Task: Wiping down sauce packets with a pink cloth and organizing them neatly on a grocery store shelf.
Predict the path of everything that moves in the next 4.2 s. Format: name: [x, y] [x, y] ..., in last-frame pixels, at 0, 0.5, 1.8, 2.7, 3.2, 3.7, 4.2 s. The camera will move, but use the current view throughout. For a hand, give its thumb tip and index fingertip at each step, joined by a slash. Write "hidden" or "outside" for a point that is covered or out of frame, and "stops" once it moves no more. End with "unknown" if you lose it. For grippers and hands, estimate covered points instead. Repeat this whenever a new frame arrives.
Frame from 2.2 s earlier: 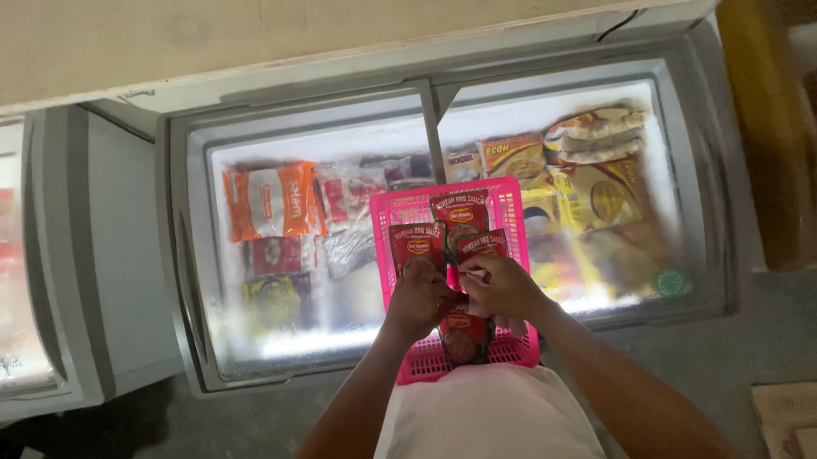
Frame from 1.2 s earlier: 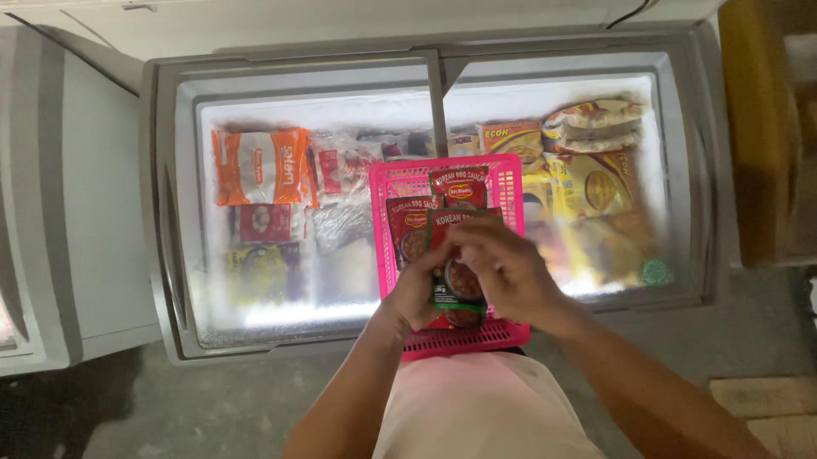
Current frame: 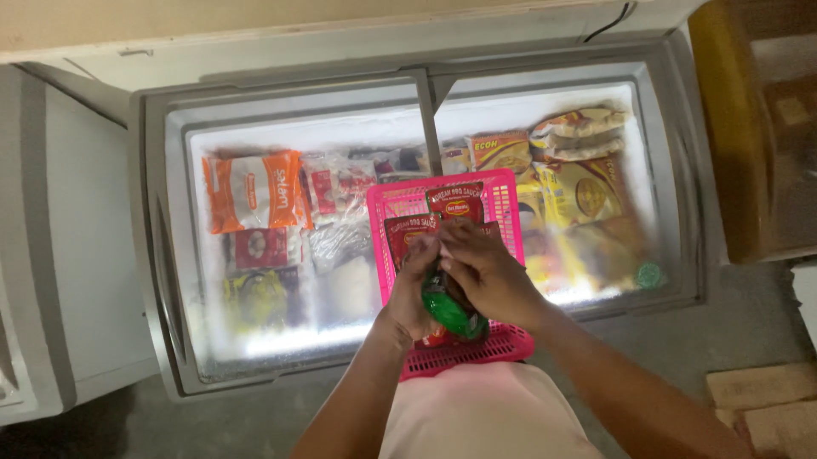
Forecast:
pink cloth: [447, 250] [464, 226] [490, 249] [474, 274] [471, 262] [469, 248] [457, 250]
red Korean BBQ sauce packet: [453, 296] [448, 255] [450, 231] [452, 238] [454, 234] [447, 234] [441, 231]
left hand: [425, 236]/[469, 233] [427, 252]/[455, 217] [419, 243]/[427, 220] [427, 255]/[428, 233] [447, 252]/[451, 240] [432, 221]/[404, 215] [440, 229]/[441, 220]
right hand: [444, 261]/[434, 229] [456, 258]/[463, 216] [484, 239]/[496, 229] [479, 246]/[472, 219] [480, 249]/[477, 244] [464, 238]/[463, 235] [457, 242]/[464, 244]

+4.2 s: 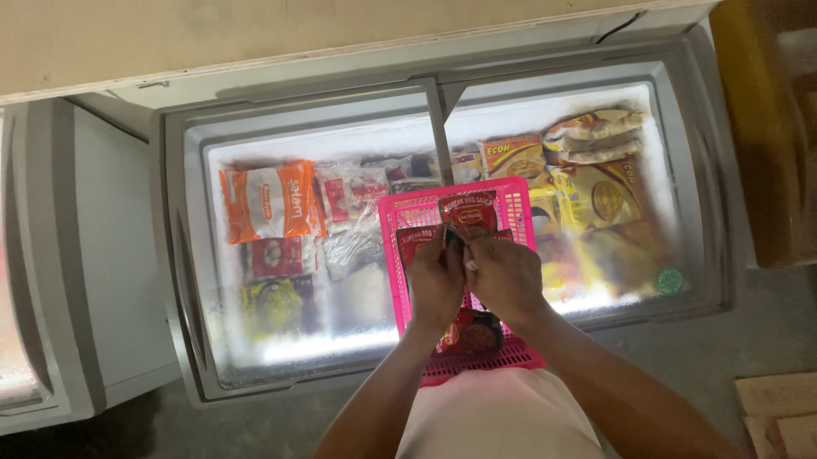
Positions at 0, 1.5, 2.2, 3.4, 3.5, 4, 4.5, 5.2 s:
pink cloth: [470, 264] [483, 277] [474, 261] [465, 286] [509, 268] [500, 279] [519, 212] [495, 198]
red Korean BBQ sauce packet: [453, 245] [463, 251] [449, 241] [454, 223] [442, 222] [440, 217] [453, 241] [458, 232]
left hand: [452, 243]/[453, 233] [462, 269]/[437, 221] [446, 256]/[425, 226] [411, 233]/[440, 219] [397, 227]/[431, 216] [389, 214]/[418, 207] [411, 240]/[438, 227] [421, 237]/[440, 220]
right hand: [469, 256]/[476, 257] [475, 257]/[480, 247] [456, 251]/[463, 247] [485, 297]/[479, 298] [514, 247]/[518, 263] [501, 250]/[489, 252] [513, 201]/[501, 202] [491, 224]/[487, 186]

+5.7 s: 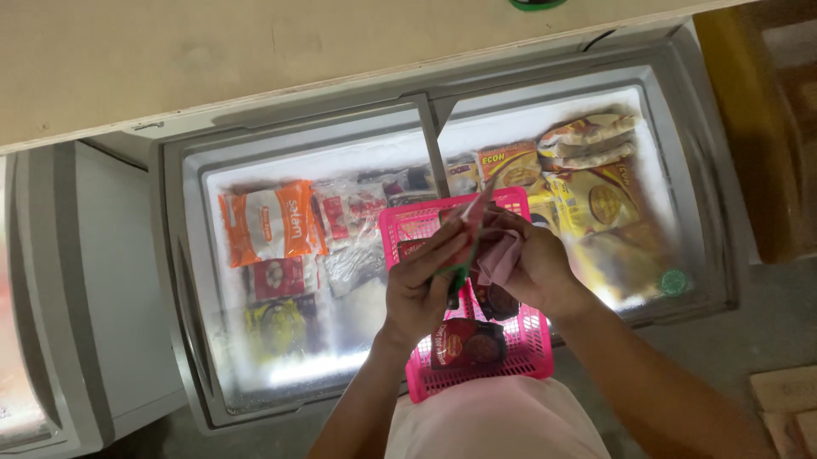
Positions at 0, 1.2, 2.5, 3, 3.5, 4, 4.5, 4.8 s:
pink cloth: [498, 252] [475, 196] [532, 256] [519, 229] [526, 114] [438, 93] [430, 91] [436, 79]
red Korean BBQ sauce packet: [467, 236] [460, 228] [471, 268] [444, 190] [420, 65] outside outside outside
left hand: [441, 260]/[453, 233] [440, 268]/[442, 239] [471, 294]/[466, 254] [454, 221]/[445, 177] [434, 112]/[410, 46] outside outside outside
right hand: [515, 219]/[498, 207] [510, 226]/[494, 197] [517, 188]/[497, 189] [499, 188]/[495, 166] [516, 127]/[517, 89] [467, 110]/[449, 87] [455, 121]/[430, 91] [456, 114]/[431, 83]

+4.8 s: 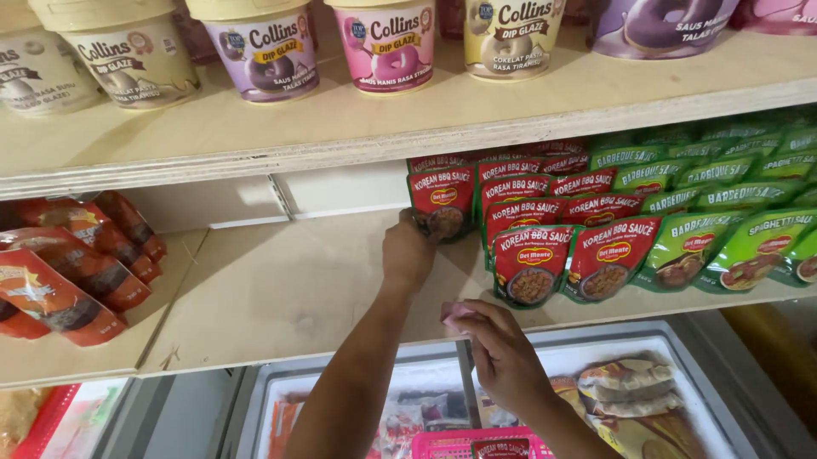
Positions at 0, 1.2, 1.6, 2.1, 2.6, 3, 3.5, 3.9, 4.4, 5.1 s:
pink cloth: [456, 316] [453, 318] [476, 375] [496, 439] outside outside outside outside hidden hidden
left hand: [441, 233]/[417, 217] [431, 231]/[422, 220] [472, 301]/[465, 283] [480, 447]/[474, 445] outside outside outside outside outside outside
right hand: [471, 338]/[452, 319] [469, 344]/[453, 328] [498, 383]/[482, 371] [510, 445]/[500, 432] outside outside outside outside outside outside

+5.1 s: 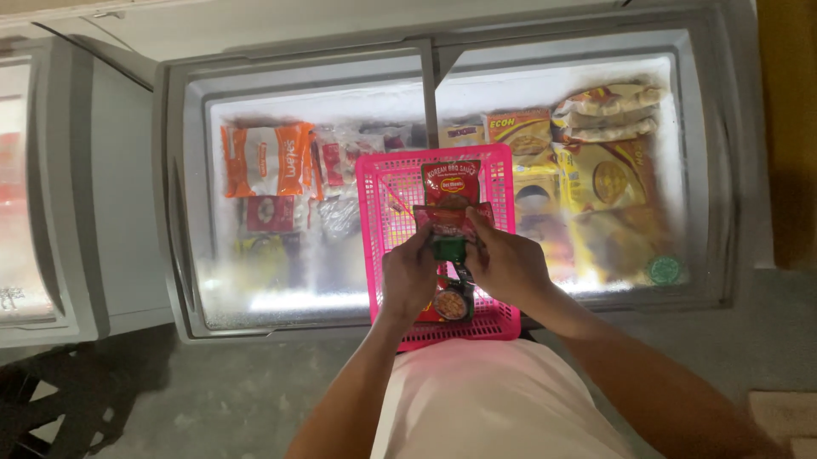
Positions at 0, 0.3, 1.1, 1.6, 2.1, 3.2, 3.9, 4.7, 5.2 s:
pink cloth: hidden hidden hidden [432, 183] [441, 222] [363, 273] [391, 248] [512, 277] [491, 296]
red Korean BBQ sauce packet: [452, 231] [449, 230] [438, 221] [406, 204] [401, 223] [419, 216] [449, 224] [408, 208] [419, 208]
left hand: [430, 247]/[432, 224] [428, 251]/[428, 226] [418, 241]/[439, 222] [388, 219]/[429, 201] [402, 230]/[426, 214] [404, 230]/[429, 221] [424, 248]/[435, 242] [383, 226]/[412, 216] [382, 228]/[406, 216]
right hand: [469, 251]/[473, 208] [475, 248]/[478, 210] [443, 267]/[438, 241] [437, 210]/[443, 160] [450, 198]/[461, 160] [396, 305]/[366, 289] [417, 268]/[398, 253] [487, 221]/[479, 237] [460, 254]/[455, 260]

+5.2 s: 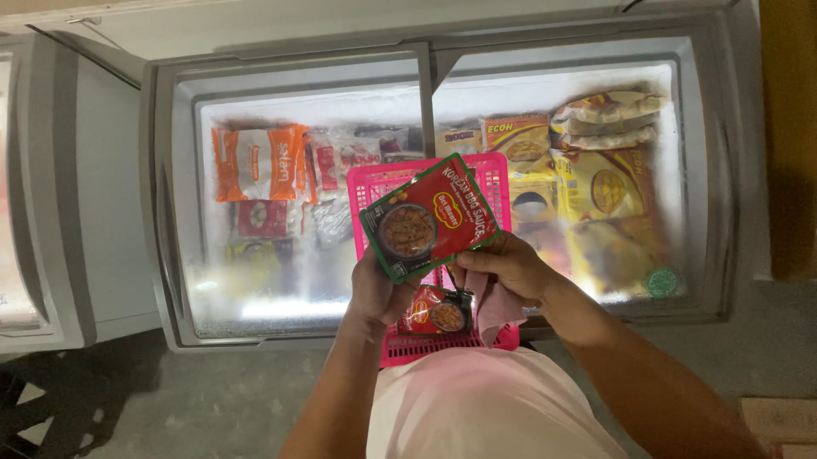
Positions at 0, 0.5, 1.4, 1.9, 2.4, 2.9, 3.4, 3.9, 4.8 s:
pink cloth: [495, 303] [414, 238] [423, 190] [425, 186] [429, 205] [421, 230] [421, 244] [478, 196] [552, 224]
red Korean BBQ sauce packet: [430, 218] [462, 218] [432, 242] [425, 228] [433, 188] [449, 194] [459, 200] [442, 231] [479, 232]
left hand: [384, 231]/[408, 219] [402, 249]/[422, 225] [405, 240]/[434, 225] [392, 229]/[424, 211] [413, 247]/[417, 207] [400, 230]/[432, 209] [414, 238]/[443, 217] [406, 237]/[426, 212] [433, 262]/[415, 199]
right hand: [464, 259]/[458, 266] [440, 272]/[407, 261] [442, 236]/[410, 202] [445, 243]/[416, 222] [431, 269]/[394, 246] [423, 291]/[394, 280] [413, 301]/[387, 281] [489, 191]/[495, 170] [520, 179]/[496, 182]

